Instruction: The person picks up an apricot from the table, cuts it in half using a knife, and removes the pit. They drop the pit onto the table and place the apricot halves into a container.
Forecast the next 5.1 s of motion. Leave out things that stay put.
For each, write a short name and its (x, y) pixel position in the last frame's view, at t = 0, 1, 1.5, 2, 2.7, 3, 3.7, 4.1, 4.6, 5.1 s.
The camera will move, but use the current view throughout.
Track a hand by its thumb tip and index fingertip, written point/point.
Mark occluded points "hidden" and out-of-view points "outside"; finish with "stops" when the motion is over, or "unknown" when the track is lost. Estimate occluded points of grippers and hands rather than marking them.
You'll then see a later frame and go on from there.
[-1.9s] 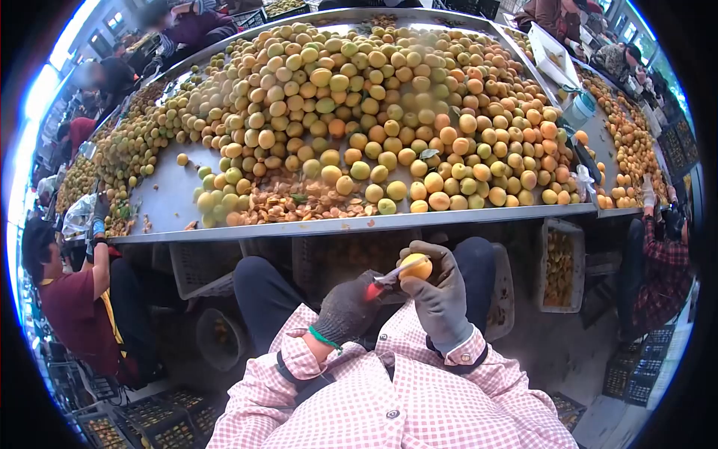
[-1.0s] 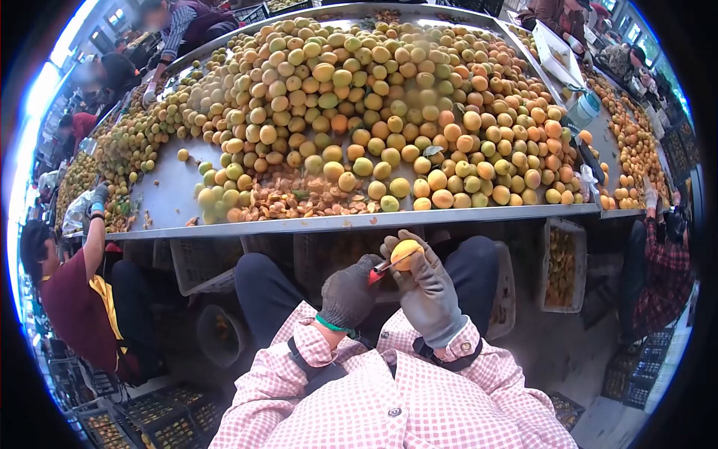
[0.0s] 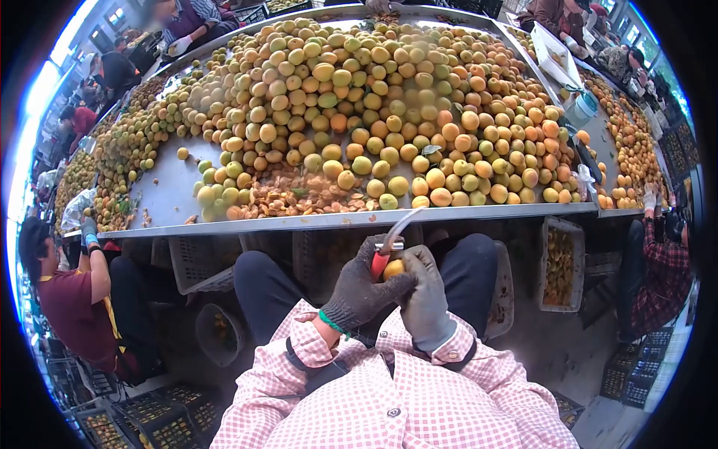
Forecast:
red-handled curved knife: (385, 249) (399, 260) (374, 233) (371, 228) (354, 226) (346, 230) (335, 240) (335, 234) (322, 245) (319, 250)
orange-yellow apricot: (395, 271) (402, 273) (403, 267) (395, 259) (400, 284) (383, 308) (388, 304) (390, 302) stops
left hand: (413, 279)/(396, 247) (423, 287)/(418, 249) (399, 253)/(398, 236) (403, 245)/(394, 235) (380, 241)/(380, 235) (378, 248)/(388, 245) (345, 215)/(361, 207) (344, 221)/(361, 211) (343, 236)/(355, 237) (342, 246)/(347, 253)
right hand: (403, 258)/(394, 264) (405, 265)/(405, 260) (415, 238)/(408, 249) (410, 250)/(399, 245) (406, 269)/(390, 266) (383, 287)/(362, 291) (383, 293)/(380, 288) (384, 291)/(375, 288) (386, 304)/(380, 282) (384, 302)/(377, 283)

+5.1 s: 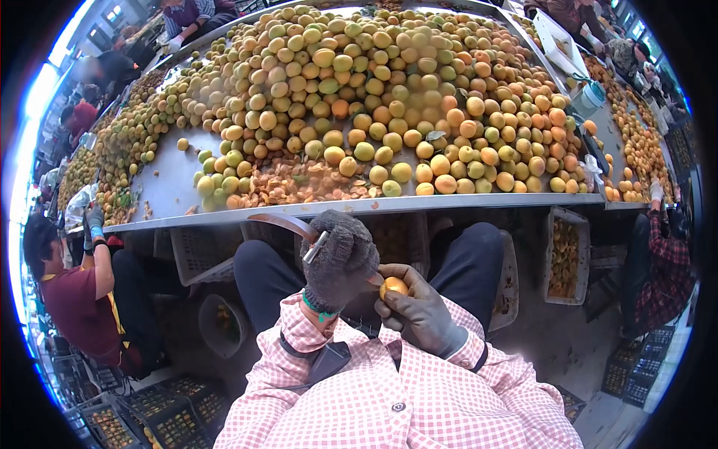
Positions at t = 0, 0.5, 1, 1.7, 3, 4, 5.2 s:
red-handled curved knife: (316, 239) (317, 223) (328, 223) (308, 226) (279, 235) (342, 255) (383, 290)
orange-yellow apricot: (394, 290) (393, 288) (394, 290) (384, 274) hidden hidden hidden
yellow-green apricot: (384, 155) (384, 155) (384, 155) (384, 155) (355, 147) (404, 265) (402, 288)
left hand: (341, 234)/(347, 241) (339, 219)/(351, 228) (342, 216)/(360, 231) (307, 207)/(316, 224) (293, 224)/(296, 231) (366, 279)/(370, 267) (390, 304)/(389, 278)
right hand: (386, 292)/(380, 272) (390, 288)/(386, 263) (373, 299)/(380, 269) (392, 243)/(371, 259) (360, 158)/(357, 140) (388, 281)/(388, 247) (381, 298)/(391, 269)

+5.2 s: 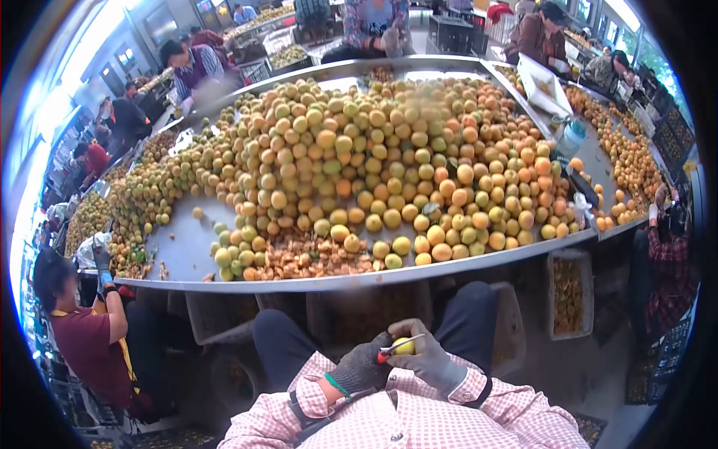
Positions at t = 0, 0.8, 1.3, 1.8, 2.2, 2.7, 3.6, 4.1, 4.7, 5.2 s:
red-handled curved knife: (389, 350) (369, 315) (380, 339) (387, 324) (391, 329) (379, 323) (383, 336) (386, 343) (394, 316) (388, 317)
yellow-green apricot: (404, 348) (439, 308) (423, 326) (416, 313) (419, 324) (435, 312) (420, 328) (418, 330) (418, 306) (404, 310)
left hand: (396, 362)/(394, 340) (381, 328)/(373, 304) (380, 347)/(380, 329) (381, 332)/(384, 315) (387, 335)/(394, 309) (394, 333)/(393, 318) (384, 343)/(386, 326) (390, 348)/(392, 328) (393, 325)/(392, 309) (392, 325)/(386, 312)
right hand: (386, 358)/(394, 333) (418, 318)/(427, 293) (404, 347)/(412, 315) (397, 330)/(400, 293) (402, 333)/(396, 309) (432, 324)/(434, 287) (397, 343)/(410, 313) (396, 347)/(408, 317) (416, 312)/(408, 287) (418, 308)/(396, 293)

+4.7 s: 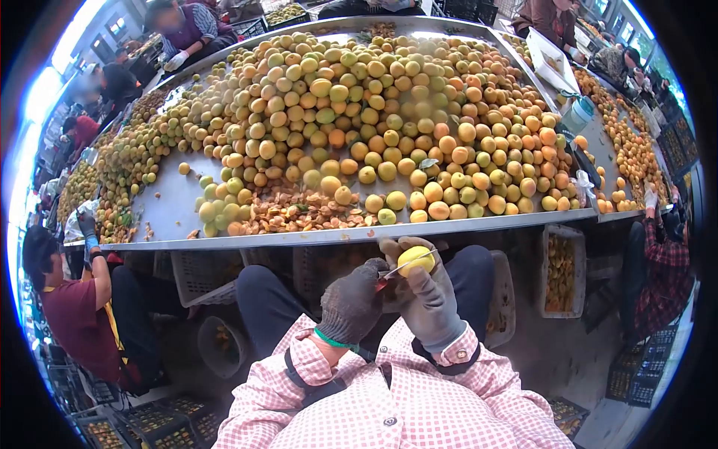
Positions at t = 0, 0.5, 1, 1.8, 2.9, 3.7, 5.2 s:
red-handled curved knife: (387, 275) (380, 275) (388, 271) (343, 259) (357, 287) (367, 298) (326, 267)
yellow-green apricot: (416, 263) (401, 266) (405, 264) (414, 267) (376, 293) hidden (370, 321)
left hand: (386, 284)/(385, 267) (384, 285)/(378, 270) (392, 284)/(385, 269) (368, 275)/(361, 265) (396, 308)/(392, 267) (392, 302)/(389, 266) (355, 277)/(368, 258)
right hand: (414, 270)/(405, 241) (415, 266)/(390, 248) (414, 260)/(395, 242) (429, 260)/(409, 244) (395, 278)/(381, 286) (388, 282)/(377, 283) (363, 322)/(355, 319)

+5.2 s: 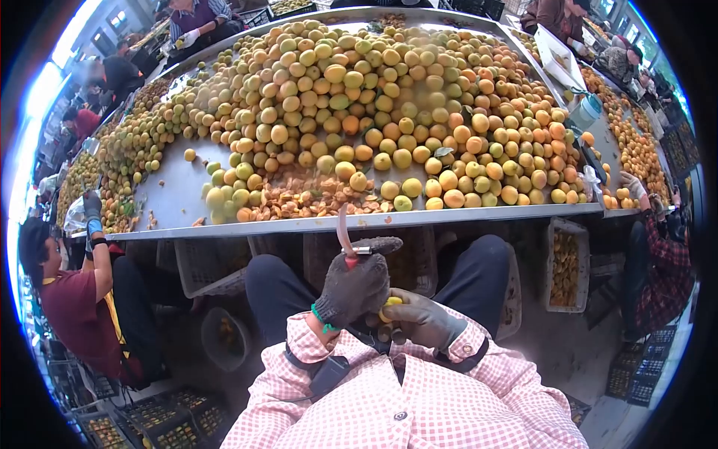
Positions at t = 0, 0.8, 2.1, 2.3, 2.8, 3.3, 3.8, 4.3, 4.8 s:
red-handled curved knife: (349, 251) (342, 234) (335, 255) (343, 258) (381, 259) (363, 244) (349, 230) (332, 224) (237, 173)
yellow-green apricot: (392, 308) (391, 317) (396, 307) (398, 309) (394, 322) (396, 311) (400, 294) (389, 292) (339, 212)
left hand: (380, 261)/(392, 243) (356, 234)/(379, 214) (361, 247)/(372, 241) (374, 250)/(382, 247) (417, 258)/(419, 256) (395, 242)/(405, 245) (371, 218)/(385, 223) (350, 208)/(360, 210) (244, 153)/(257, 160)
right hand: (385, 309)/(375, 306) (380, 297)/(371, 306) (383, 317)/(382, 302) (387, 316)/(383, 305) (383, 331)/(372, 314) (386, 319)/(387, 295) (388, 295)/(395, 285) (388, 265)/(378, 279) (340, 193)/(334, 201)

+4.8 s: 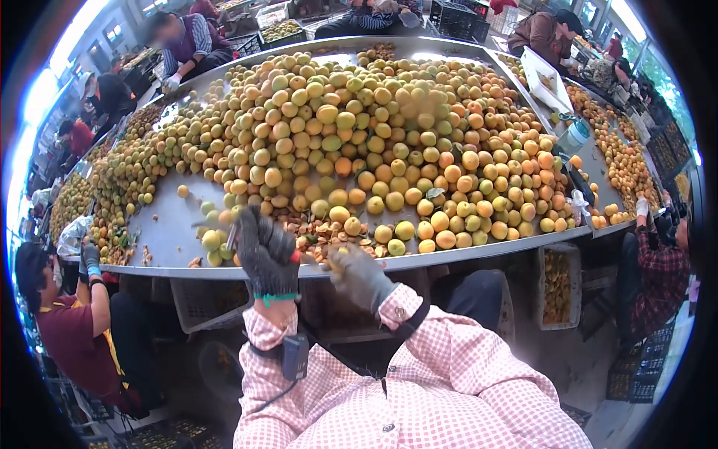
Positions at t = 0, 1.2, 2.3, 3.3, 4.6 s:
red-handled curved knife: (238, 233) (344, 297) (388, 335) (398, 318) (388, 337)
yellow apricot: (440, 221) (410, 283) (407, 342) (412, 324) (420, 331)
left hand: (244, 212)/(257, 220) (366, 293)/(360, 285) (381, 351)/(380, 332) (402, 340)/(394, 316) (390, 342)/(393, 323)
right hand: (337, 244)/(331, 251) (408, 291)/(398, 252) (386, 361)/(390, 330) (400, 341)/(403, 316) (402, 347)/(416, 313)

